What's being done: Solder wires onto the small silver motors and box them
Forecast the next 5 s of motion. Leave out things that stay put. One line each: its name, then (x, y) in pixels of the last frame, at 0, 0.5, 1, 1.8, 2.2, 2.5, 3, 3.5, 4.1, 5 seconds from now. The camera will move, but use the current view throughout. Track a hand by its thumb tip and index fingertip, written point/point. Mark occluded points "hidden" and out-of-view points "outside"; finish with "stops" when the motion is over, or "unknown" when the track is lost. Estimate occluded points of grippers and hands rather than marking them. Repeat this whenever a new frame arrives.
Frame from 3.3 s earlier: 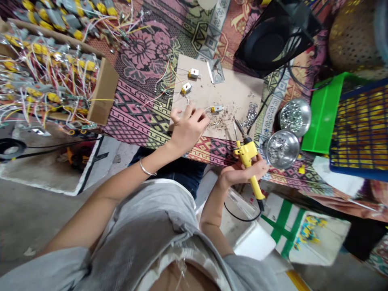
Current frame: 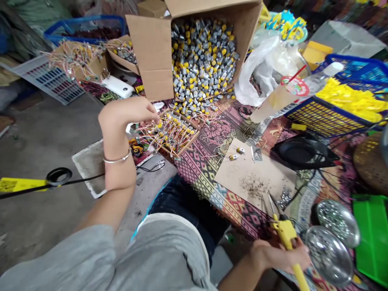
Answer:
yellow soldering iron: (287, 238) (287, 238) (291, 242) (297, 236) (295, 236) (309, 253) (333, 264) (330, 263) (327, 259) (327, 260)
small silver motor with wires: (233, 157) (233, 157) (233, 157) (229, 163) (241, 174) hidden hidden hidden hidden hidden
left hand: (159, 121)/(151, 125) (168, 114)/(159, 119) (158, 116)/(159, 109) (231, 167)/(237, 161) (242, 178)/(250, 177) (246, 184)/(250, 179) (285, 178)/(286, 178) (265, 197)/(263, 199) (262, 193)/(261, 194) (285, 189)/(286, 192)
right hand: (304, 246)/(299, 246) (302, 243)/(297, 243) (307, 248)/(299, 243) (312, 242)/(303, 235) (311, 246)/(304, 238) (333, 270)/(321, 265) (365, 290)/(341, 277) (356, 287)/(336, 279) (354, 280)/(339, 273) (351, 275)/(337, 268)

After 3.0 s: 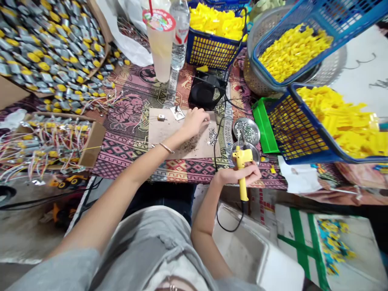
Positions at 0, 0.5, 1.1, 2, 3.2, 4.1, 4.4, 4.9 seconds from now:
left hand: (207, 122)/(208, 121) (197, 147)/(197, 149) (194, 146)/(195, 147) (209, 131)/(211, 132) (206, 138)/(208, 136) (202, 153)/(202, 155) (192, 152)/(192, 156) (194, 151)/(193, 150)
right hand: (256, 168)/(248, 168) (254, 168)/(247, 171) (253, 165)/(248, 166) (252, 163)/(247, 164) stops

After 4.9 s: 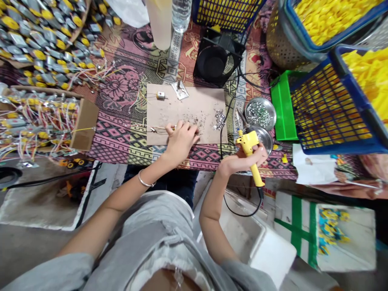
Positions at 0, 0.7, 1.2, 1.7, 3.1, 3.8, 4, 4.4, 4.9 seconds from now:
yellow soldering iron: (249, 149) (243, 154) (230, 167) (228, 166) (226, 168) (227, 166) (226, 165) (227, 164) (226, 162)
left hand: (198, 135)/(196, 134) (147, 126)/(144, 125) (153, 119)/(155, 119) (164, 125)/(166, 123) (172, 136)/(180, 140) (180, 140)/(181, 141) (180, 137)/(183, 140) (180, 140)/(183, 141) (186, 135)/(191, 137)
right hand: (262, 149)/(258, 150) (256, 156)/(250, 157) (241, 167)/(237, 167) (240, 166)/(235, 165) (242, 169)/(233, 168) (241, 164)/(234, 165) (240, 163)/(233, 167) (240, 164)/(233, 163) (239, 162)/(233, 168)

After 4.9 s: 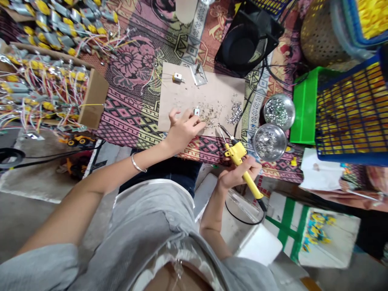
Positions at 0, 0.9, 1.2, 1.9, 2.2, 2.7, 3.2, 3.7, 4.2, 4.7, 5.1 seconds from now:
left hand: (200, 125)/(204, 127) (204, 127)/(206, 127) (202, 126)/(205, 129) (202, 125)/(204, 132) (202, 124)/(203, 132) (201, 124)/(203, 132) (201, 124)/(203, 133) (197, 127)/(206, 127) (200, 126)/(204, 126) (210, 124)/(211, 126) (193, 127)/(193, 126)
right hand: (254, 160)/(245, 164) (251, 158)/(243, 160) (248, 157)/(241, 161) (244, 157)/(238, 162) (244, 155)/(238, 160) (262, 163)/(251, 166) (259, 153)/(250, 155) (258, 152)/(250, 154) (260, 152)/(252, 155) (262, 155)/(253, 156) (261, 156)/(253, 157)

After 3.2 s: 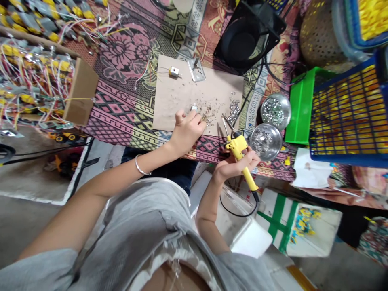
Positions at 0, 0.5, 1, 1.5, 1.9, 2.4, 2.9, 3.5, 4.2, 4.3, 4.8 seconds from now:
left hand: (198, 122)/(200, 131) (194, 126)/(203, 126) (197, 124)/(201, 125) (207, 123)/(208, 125) (189, 125)/(189, 125) (177, 118)/(184, 118) (186, 127)/(187, 129) (191, 134)/(192, 136) (188, 117)/(189, 123) (191, 119)/(189, 124) (186, 129)/(189, 129)

